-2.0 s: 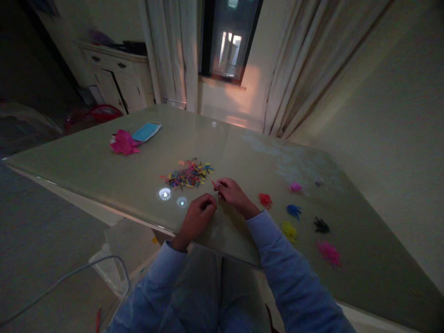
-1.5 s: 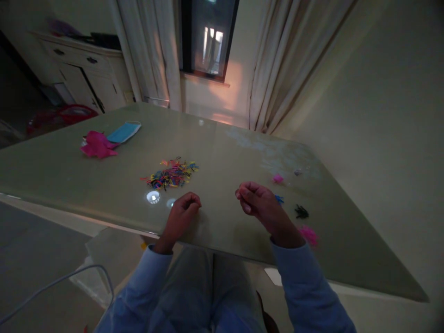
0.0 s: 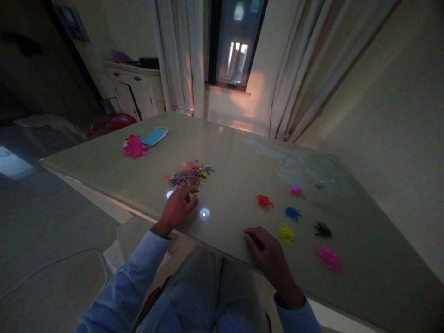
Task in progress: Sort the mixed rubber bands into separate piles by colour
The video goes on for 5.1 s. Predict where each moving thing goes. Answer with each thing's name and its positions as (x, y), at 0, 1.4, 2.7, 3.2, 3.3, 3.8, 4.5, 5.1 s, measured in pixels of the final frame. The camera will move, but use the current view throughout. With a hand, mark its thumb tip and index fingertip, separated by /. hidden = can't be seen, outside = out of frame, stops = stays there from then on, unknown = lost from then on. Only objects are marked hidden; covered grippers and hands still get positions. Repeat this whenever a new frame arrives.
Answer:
yellow rubber band: hidden hidden (194, 183) (253, 204) (269, 208) (298, 232) (292, 236) hidden
left hand: (197, 196)/(199, 193) (191, 182)/(192, 183) (194, 187)/(193, 187) (253, 205)/(248, 207) (266, 209)/(261, 211) (296, 229)/(292, 234) (293, 231)/(290, 234) (218, 209)/(222, 208)
right hand: (247, 235)/(244, 233) (248, 237)/(244, 238) (248, 237)/(245, 238) (248, 238)/(243, 237) (248, 238)/(243, 237) (247, 243)/(241, 231) (246, 244)/(240, 233) (244, 225)/(240, 222)

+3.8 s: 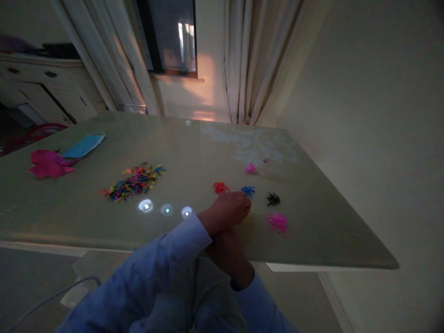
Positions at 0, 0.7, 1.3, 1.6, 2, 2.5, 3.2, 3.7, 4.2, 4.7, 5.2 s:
pink rubber band: hidden hidden hidden hidden hidden (149, 180) (176, 209) (228, 228) (291, 226) hidden hidden
left hand: (246, 207)/(246, 212) (244, 210)/(244, 213) (167, 211)/(174, 208) (168, 214)/(175, 212) (167, 215)/(172, 216) (168, 213)/(174, 210) (164, 211)/(171, 209) (164, 212)/(169, 208) (165, 212)/(168, 209) (165, 211)/(169, 209) (154, 203)/(160, 199)
right hand: (204, 236)/(197, 225) (203, 236)/(196, 227) (195, 220)/(192, 217) (155, 193)/(150, 190) (147, 184)/(147, 185) (147, 181)/(148, 184) (175, 207)/(183, 206) (231, 227)/(234, 225) (294, 225)/(296, 226) (267, 229)/(267, 225) (192, 225)/(192, 225)

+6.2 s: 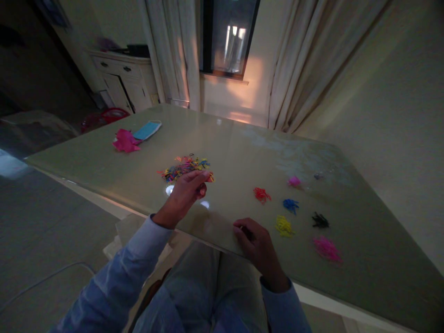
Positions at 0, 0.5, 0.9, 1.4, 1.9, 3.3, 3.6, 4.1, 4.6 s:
yellow rubber band: (212, 177) (252, 201) (290, 224) (288, 229) hidden hidden hidden hidden hidden
black rubber band: hidden hidden hidden hidden hidden hidden hidden (203, 170) (245, 189)
left hand: (210, 172)/(211, 180) (254, 195)/(251, 201) (290, 221)/(289, 225) (289, 225)/(289, 229) (238, 202)/(246, 198) (200, 206)/(203, 212) stops
right hand: (236, 228)/(233, 229) (237, 230)/(232, 228) (237, 235)/(229, 222) (235, 235)/(227, 223) (236, 231)/(230, 230) (203, 170)/(202, 172) (203, 166)/(203, 170) (206, 172)/(206, 174) (245, 194)/(244, 198)

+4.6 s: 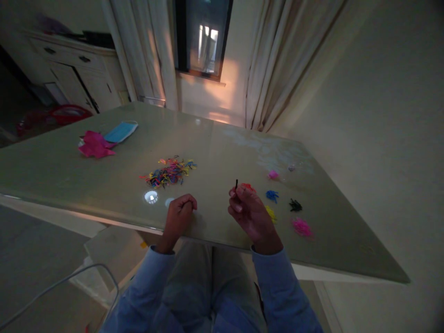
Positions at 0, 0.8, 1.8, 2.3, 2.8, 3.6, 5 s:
black rubber band: (237, 184) (303, 208) hidden hidden hidden hidden hidden
black rubber band: hidden hidden hidden hidden hidden (217, 173) (295, 199)
left hand: (190, 204)/(194, 210) (192, 203)/(194, 208) (191, 201)/(198, 202) (172, 182)/(174, 178) (175, 177)/(177, 179) (217, 176)/(213, 182) (294, 195)/(292, 198)
right hand: (238, 189)/(236, 193) (308, 210)/(305, 210) (225, 216)/(222, 217) (227, 216)/(226, 219) (228, 217)/(226, 220) (228, 218)/(225, 221) (227, 224)/(222, 219)

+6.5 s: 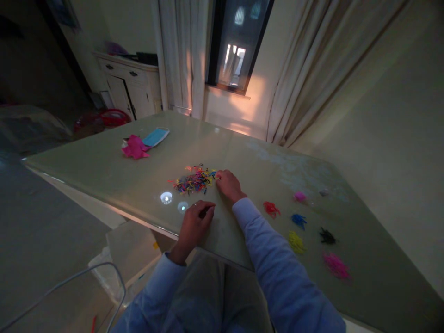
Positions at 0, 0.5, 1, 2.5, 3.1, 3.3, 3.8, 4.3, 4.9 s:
yellow rubber band: hidden (219, 176) (228, 182) (312, 249) (308, 253) hidden hidden hidden hidden
left hand: (213, 207)/(216, 208) (212, 207)/(215, 206) (212, 206)/(215, 206) (212, 207)/(210, 205) (213, 207)/(210, 205) (213, 208)/(211, 205) (213, 207)/(212, 205) (187, 196)/(186, 193) (187, 193)/(187, 194)
right hand: (219, 180)/(215, 178) (221, 177)/(218, 179) (229, 182)/(228, 185) (320, 253)/(318, 252) (315, 252)/(312, 251) (303, 254)/(300, 251) (250, 239)/(246, 237) (251, 244)/(247, 242) (252, 244)/(247, 244)

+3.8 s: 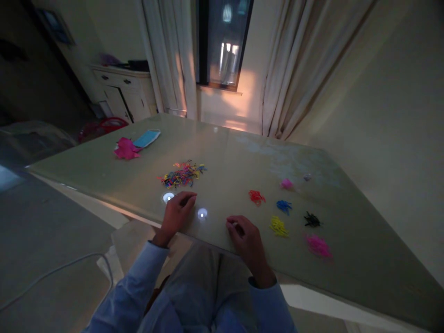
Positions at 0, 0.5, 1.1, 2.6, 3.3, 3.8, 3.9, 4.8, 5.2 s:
black rubber band: hidden hidden hidden hidden hidden (169, 172) (169, 171) (275, 201) (322, 213)
left hand: (195, 197)/(197, 196) (174, 190)/(174, 187) (173, 187)/(174, 188) (172, 174)/(172, 177) (170, 174)/(172, 177) (169, 171)/(169, 173) (170, 170)/(169, 172) (273, 197)/(271, 198) (321, 210)/(323, 213)
right hand: (230, 223)/(227, 223) (230, 228)/(227, 227) (231, 228)/(228, 228) (231, 229)/(228, 229) (231, 229)/(228, 230) (231, 229)/(228, 230) (230, 229)/(227, 230) (231, 231)/(225, 231) (226, 233)/(223, 220)

